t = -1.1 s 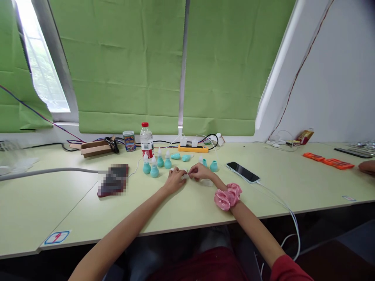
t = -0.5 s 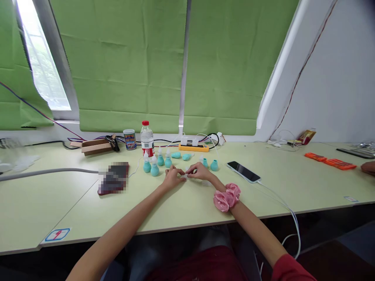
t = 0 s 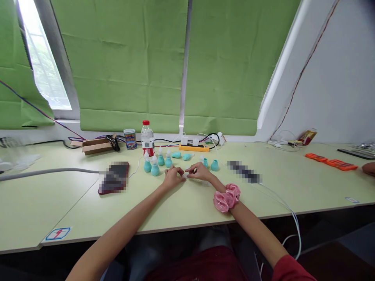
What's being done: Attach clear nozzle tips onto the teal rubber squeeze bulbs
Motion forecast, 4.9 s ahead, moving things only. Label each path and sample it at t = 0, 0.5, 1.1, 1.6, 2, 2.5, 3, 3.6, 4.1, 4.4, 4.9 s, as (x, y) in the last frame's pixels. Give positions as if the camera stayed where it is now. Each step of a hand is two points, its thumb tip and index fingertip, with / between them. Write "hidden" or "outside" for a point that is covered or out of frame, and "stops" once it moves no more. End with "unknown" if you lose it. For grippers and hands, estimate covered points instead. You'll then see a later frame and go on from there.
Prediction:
clear nozzle tip: (185, 175) (185, 175) (185, 174) (185, 175) (184, 174) (183, 168) (183, 170) (178, 167) (179, 164) (174, 157) (179, 167)
teal rubber squeeze bulb: (214, 165) (214, 165) (214, 165) (214, 165) (214, 165) (214, 165) (214, 165) (214, 165) (220, 150) (188, 168) (186, 172)
left hand: (185, 179)/(185, 175) (185, 179)/(184, 176) (184, 178)/(185, 173) (184, 178)/(185, 173) (184, 178)/(185, 172) (185, 169)/(185, 166) (184, 171)/(179, 170) (181, 165)/(176, 166) (181, 164)/(182, 163) (172, 158)/(175, 156) (180, 167)/(181, 168)
right hand: (188, 176)/(184, 173) (187, 176)/(185, 174) (188, 176)/(185, 175) (187, 176)/(184, 174) (186, 173)/(184, 171) (186, 171)/(184, 167) (183, 174)/(182, 168) (213, 152)/(215, 148) (216, 149)/(218, 147) (185, 170)/(185, 166) (185, 174)/(186, 172)

